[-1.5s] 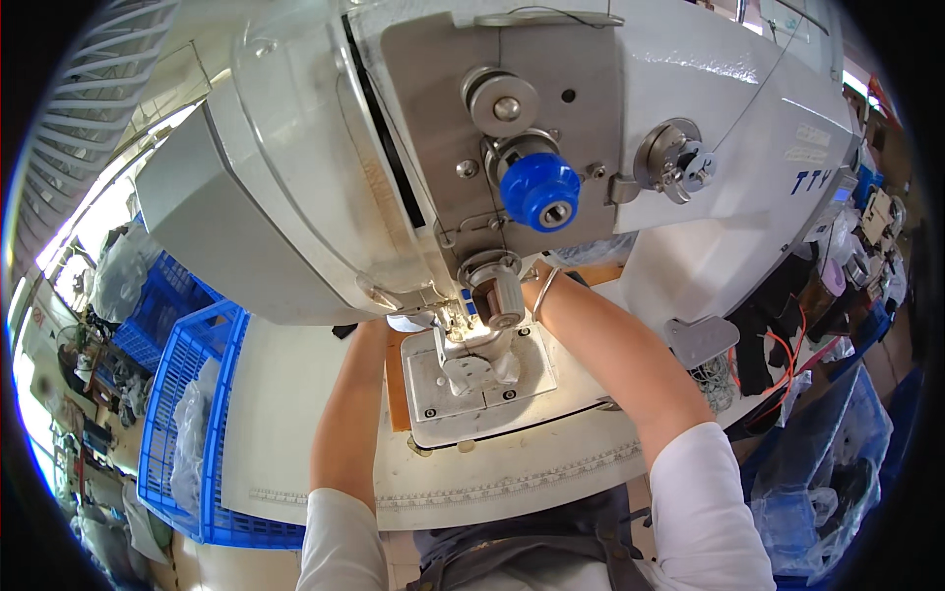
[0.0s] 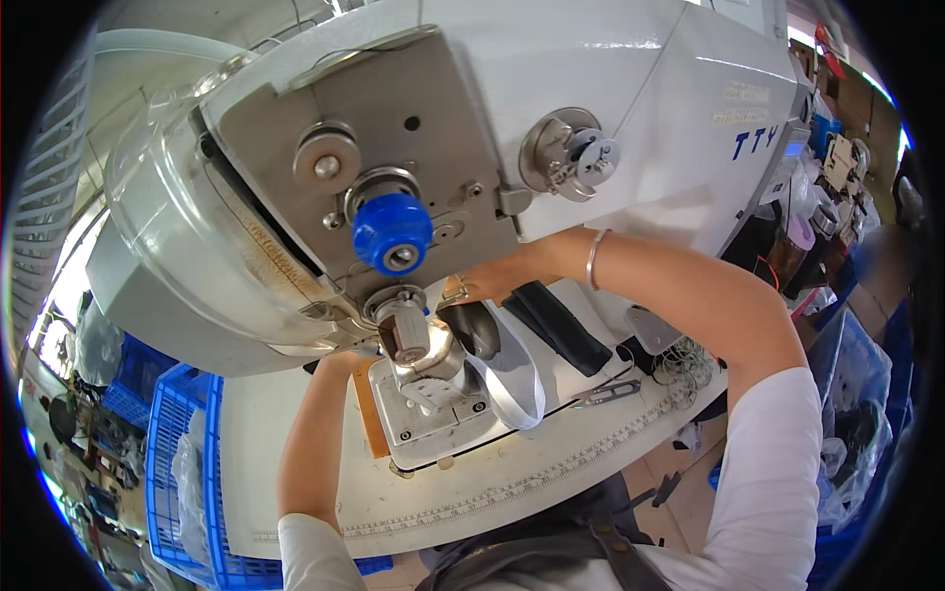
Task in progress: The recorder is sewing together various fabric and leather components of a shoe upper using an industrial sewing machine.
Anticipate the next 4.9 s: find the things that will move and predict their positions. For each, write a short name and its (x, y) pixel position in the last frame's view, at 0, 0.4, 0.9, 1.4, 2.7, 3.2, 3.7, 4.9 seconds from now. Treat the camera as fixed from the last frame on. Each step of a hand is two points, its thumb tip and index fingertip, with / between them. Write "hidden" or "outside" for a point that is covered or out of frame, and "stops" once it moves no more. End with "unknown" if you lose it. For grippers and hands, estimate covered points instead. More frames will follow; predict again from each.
black and grey shoe upper: (475, 334) (467, 336) (469, 338) (357, 370) (375, 438) (386, 408) (388, 402) (381, 405)
left hand: (383, 316)/(383, 296) (391, 312)/(388, 292) (396, 327)/(391, 307) (390, 343)/(382, 323) (376, 375)/(369, 344) (408, 380)/(393, 364) (398, 375)/(387, 362) (406, 377)/(391, 361)
right hand: (474, 310)/(464, 304) (472, 297)/(466, 294) (466, 314)/(463, 301) (463, 320)/(458, 306) (459, 376)/(435, 372) (446, 388)/(427, 375) (444, 388)/(422, 368) (453, 394)/(425, 374)

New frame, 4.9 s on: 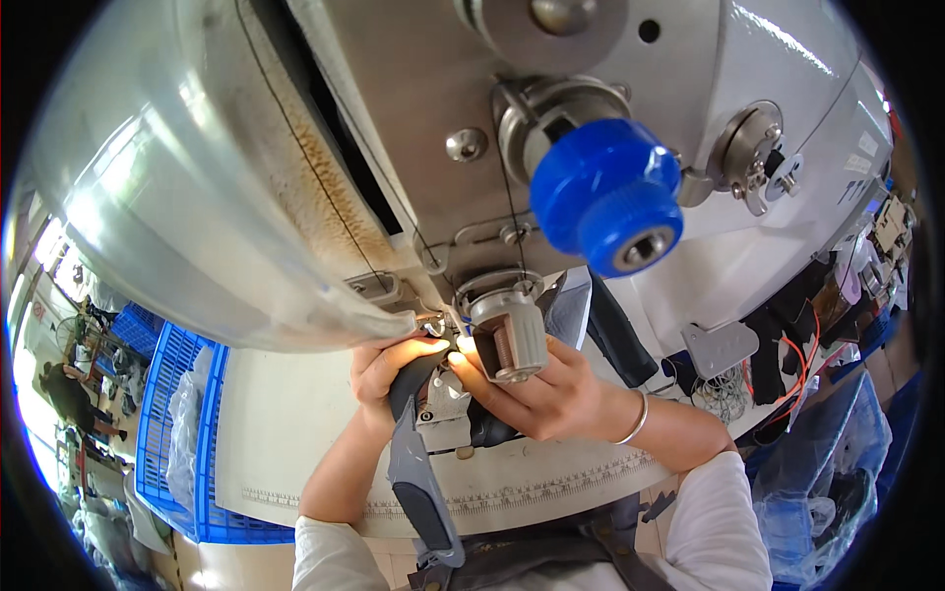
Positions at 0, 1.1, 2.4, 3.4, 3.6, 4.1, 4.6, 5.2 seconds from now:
black and grey shoe upper: (412, 387) (410, 393) (409, 386) (398, 386) (393, 381) (417, 404) (401, 408) (427, 406)
left hand: (445, 358)/(431, 338) (452, 365)/(442, 345) (441, 364)/(436, 341) (438, 365)/(436, 335) (433, 361)/(433, 336) (444, 379)/(435, 356) (437, 392)/(430, 367) (446, 393)/(443, 364)
right hand: (496, 386)/(471, 362) (492, 384)/(472, 366) (491, 385)/(465, 367) (480, 391)/(451, 377) (479, 388)/(450, 371) (484, 394)/(456, 380) (477, 393)/(453, 380) (484, 391)/(482, 383)

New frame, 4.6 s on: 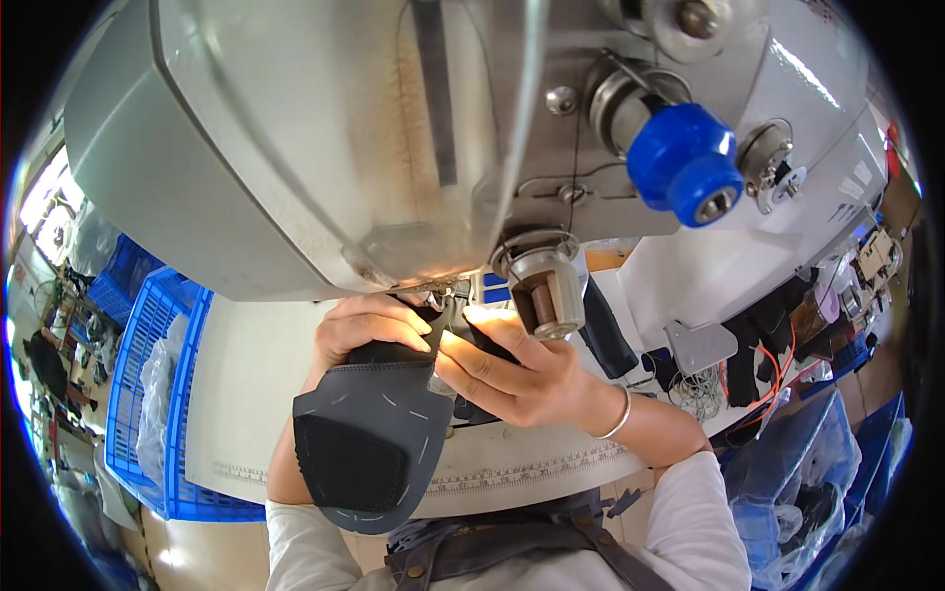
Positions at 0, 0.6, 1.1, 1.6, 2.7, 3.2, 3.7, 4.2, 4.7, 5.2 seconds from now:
black and grey shoe upper: (390, 381) (416, 382) (419, 380) (422, 380) (428, 373) (432, 357) (430, 354) (427, 347) stops
left hand: (429, 366)/(423, 340) (434, 369)/(434, 339) (427, 371)/(432, 340) (420, 387)/(426, 365) (418, 377)/(426, 346) (422, 438)/(444, 389) (416, 431)/(444, 401) (404, 432)/(444, 395) (410, 418)/(448, 381) (411, 401)/(445, 363)
right hand: (466, 371)/(446, 355) (473, 370)/(472, 360) (481, 369)/(471, 354) (482, 366)/(472, 356) (488, 356)/(479, 343) (489, 353)/(484, 344) (487, 351)/(485, 350) (475, 362)/(481, 368) (477, 348)/(479, 352) (488, 343)/(487, 336)

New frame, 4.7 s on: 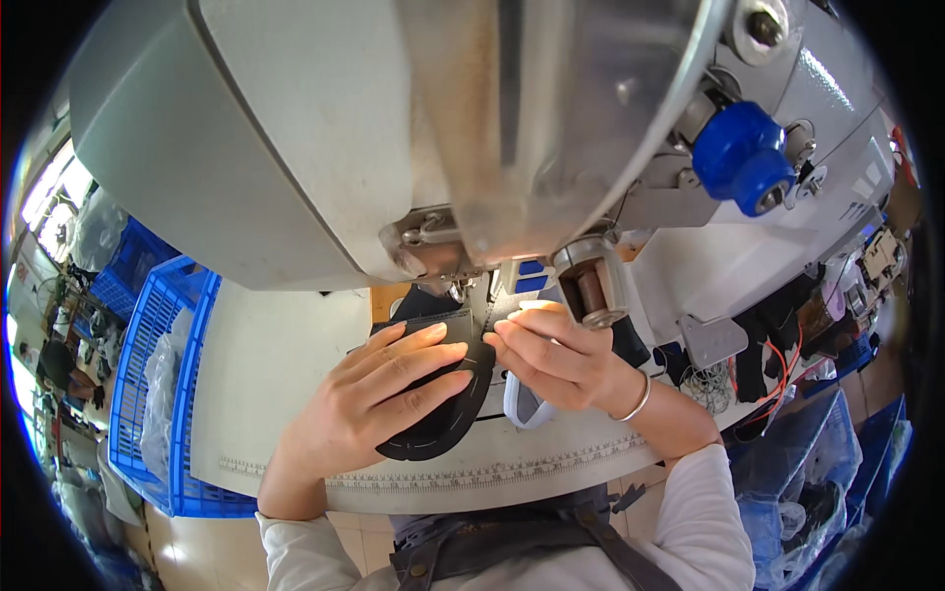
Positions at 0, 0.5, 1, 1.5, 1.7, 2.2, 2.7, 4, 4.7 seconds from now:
black and grey shoe upper: (446, 337) (449, 336) (441, 337) (449, 332) (451, 331) (448, 333) (449, 335) (358, 329) (384, 443)
left hand: (426, 412)/(467, 374) (427, 394)/(464, 356) (424, 394)/(460, 350) (438, 394)/(468, 352) (434, 385)/(463, 343) (436, 376)/(466, 337) (433, 372)/(464, 337) (326, 350)/(316, 312) (373, 431)/(376, 392)
right hand: (494, 340)/(497, 344) (506, 335)/(506, 328) (514, 339)/(509, 326) (516, 334)/(520, 325) (523, 335)/(524, 326) (515, 318)/(525, 315) (517, 322)/(528, 320) (499, 380)/(489, 348) (463, 427)/(454, 396)

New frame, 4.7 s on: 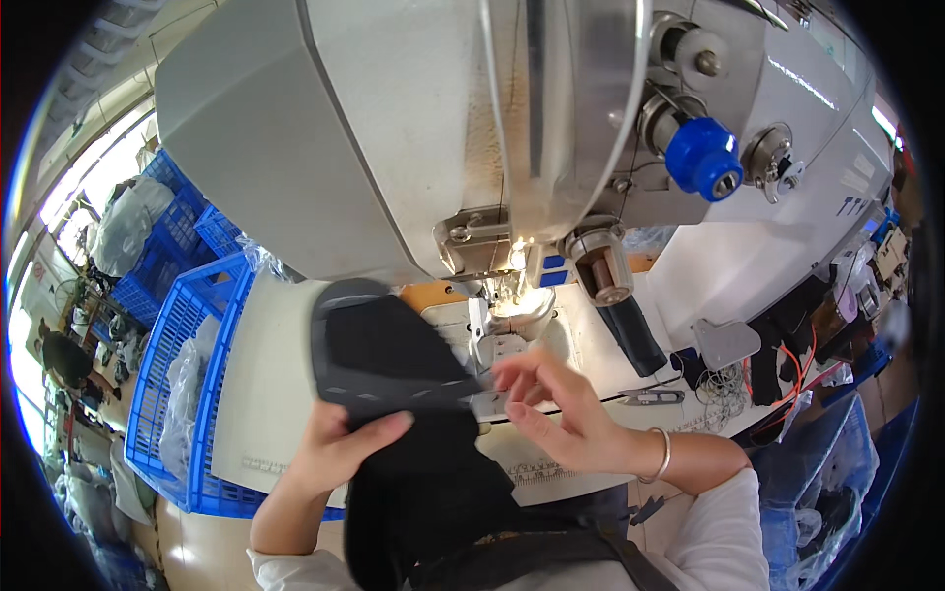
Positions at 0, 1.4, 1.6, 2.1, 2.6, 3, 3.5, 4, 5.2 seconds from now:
black and grey shoe upper: (413, 436) (472, 462) (468, 441) (477, 415) (483, 402) (480, 407) (481, 412) (476, 418) (474, 415)
left hand: (404, 425)/(407, 388) (450, 455)/(469, 435) (387, 402)/(416, 389) (427, 367)/(451, 361) (440, 319)/(454, 314) (442, 320)/(451, 308) (437, 324)/(447, 304) (437, 324)/(448, 300) (432, 317)/(447, 294)
right hand: (489, 421)/(480, 394) (467, 418)/(463, 420) (504, 380)/(506, 374) (534, 372)/(530, 314) (534, 347)/(522, 314) (530, 343)/(521, 312) (528, 343)/(515, 319) stops

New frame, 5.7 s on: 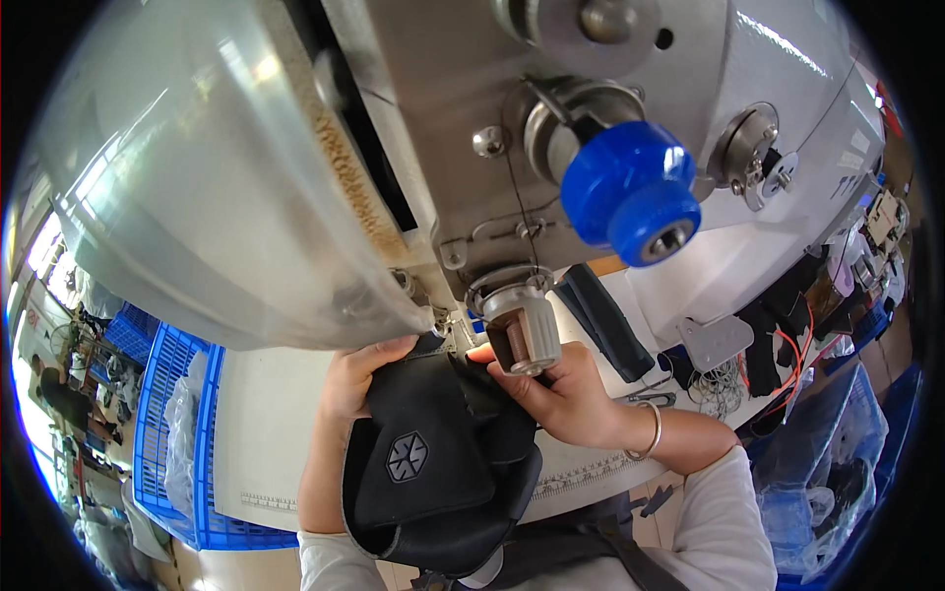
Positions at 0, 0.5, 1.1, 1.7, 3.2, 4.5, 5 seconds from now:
black and grey shoe upper: (439, 443) (437, 437) (466, 430) (478, 426) (474, 429) (489, 433) (495, 426)
left hand: (400, 342)/(411, 323) (390, 473)/(372, 387) (400, 485)/(444, 416) (410, 487)/(446, 402) (383, 473)/(436, 423) (394, 469)/(439, 406) (409, 457)/(443, 415)
right hand: (491, 377)/(478, 359) (509, 404)/(530, 393) (546, 424)/(539, 429) (501, 398)/(511, 353) (526, 382)/(491, 345) (535, 389)/(468, 402) (538, 360)/(501, 331)

